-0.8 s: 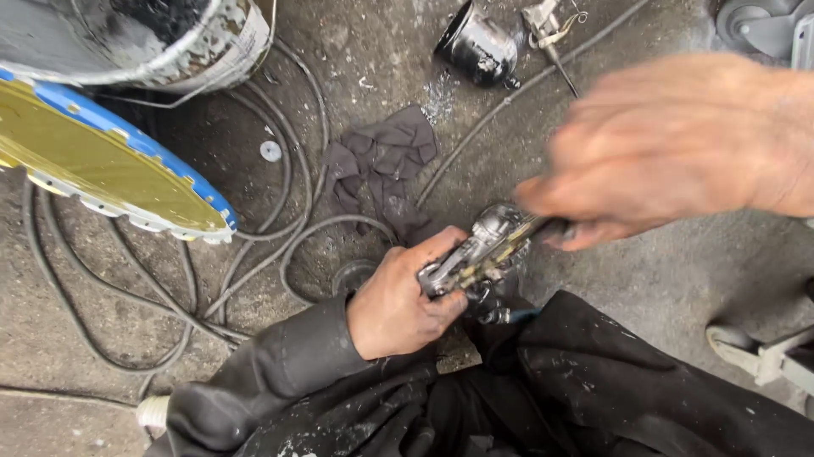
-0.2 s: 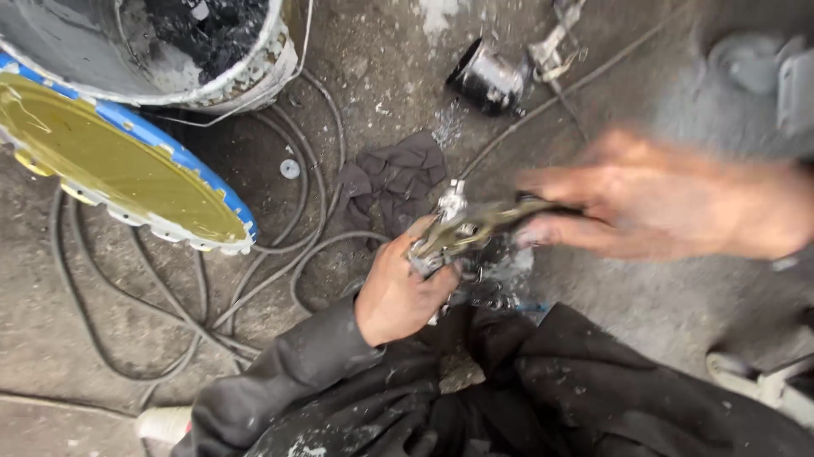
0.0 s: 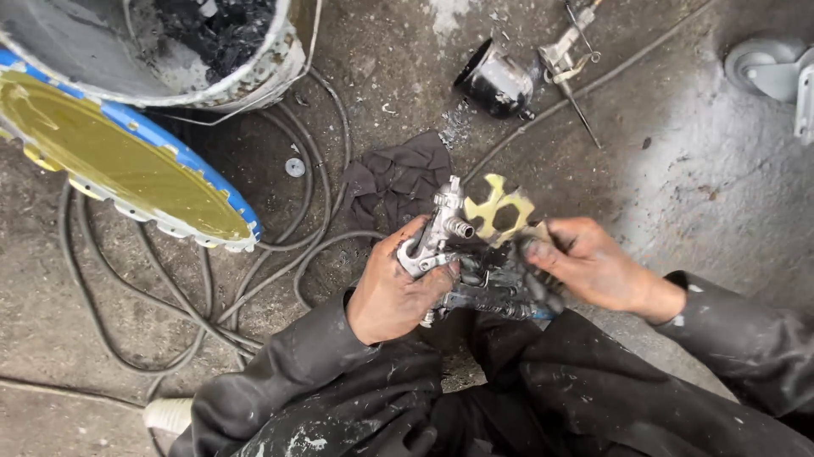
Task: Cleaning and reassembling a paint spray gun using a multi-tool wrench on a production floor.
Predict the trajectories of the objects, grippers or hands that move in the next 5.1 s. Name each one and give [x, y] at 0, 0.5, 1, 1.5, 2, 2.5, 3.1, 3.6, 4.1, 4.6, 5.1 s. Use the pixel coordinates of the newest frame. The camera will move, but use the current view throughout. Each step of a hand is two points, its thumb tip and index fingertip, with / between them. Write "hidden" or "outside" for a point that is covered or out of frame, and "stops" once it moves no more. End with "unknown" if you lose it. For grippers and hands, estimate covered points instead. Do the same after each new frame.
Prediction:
silver paint spray gun: [435, 239] [440, 237] [440, 238] [438, 243] [446, 253] [450, 267] [485, 284] [451, 246] [459, 254] [482, 286] [427, 240]
flat brass multi-tool wrench: [515, 223] [506, 238] [506, 242] [507, 243] [518, 236] [519, 244] [476, 277] [522, 242] [523, 256] [546, 266] [502, 214]
left hand: [453, 260]/[460, 240] [458, 259]/[459, 234] [461, 261]/[460, 237] [456, 274]/[459, 251] [450, 286]/[465, 259] [455, 298]/[463, 258] [474, 310]/[481, 287] [470, 275]/[469, 241] [481, 282]/[474, 235] [477, 323]/[493, 285] [444, 266]/[446, 253]
right hand: [533, 237]/[536, 266] [515, 258]/[516, 284] [513, 261]/[517, 290] [515, 261]/[523, 280] [537, 268]/[533, 270] [559, 273]/[558, 268] [548, 231]/[546, 228] [538, 260]/[534, 290] [534, 291]/[527, 313] [597, 274]/[609, 249] [555, 194]/[566, 181]

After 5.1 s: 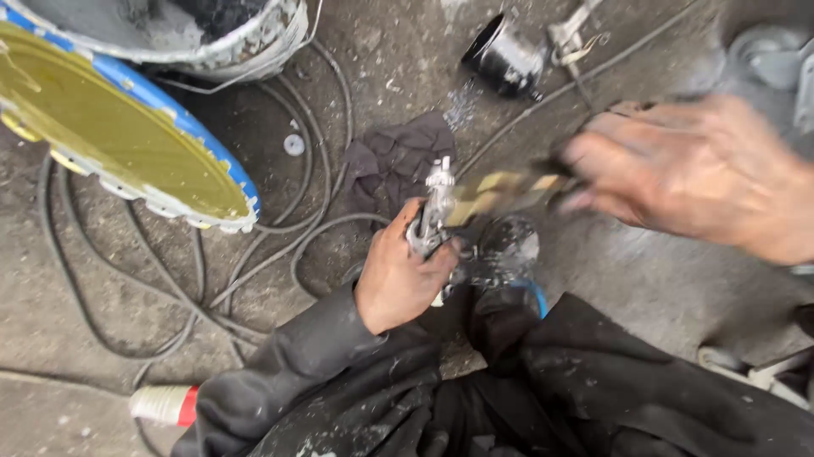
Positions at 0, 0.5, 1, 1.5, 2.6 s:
silver paint spray gun: [434, 216] [437, 216] [453, 221] [462, 233] [445, 225]
flat brass multi-tool wrench: [511, 190] [491, 150] [497, 152] stops
left hand: [451, 243]/[453, 230] [460, 243]/[449, 220] [479, 263]/[457, 219] [479, 274]/[478, 230] [469, 262]/[460, 220]
right hand: [570, 171]/[583, 157] [512, 177]/[501, 149] [472, 195]/[498, 207] [501, 199]/[514, 198] [494, 204]/[500, 114]

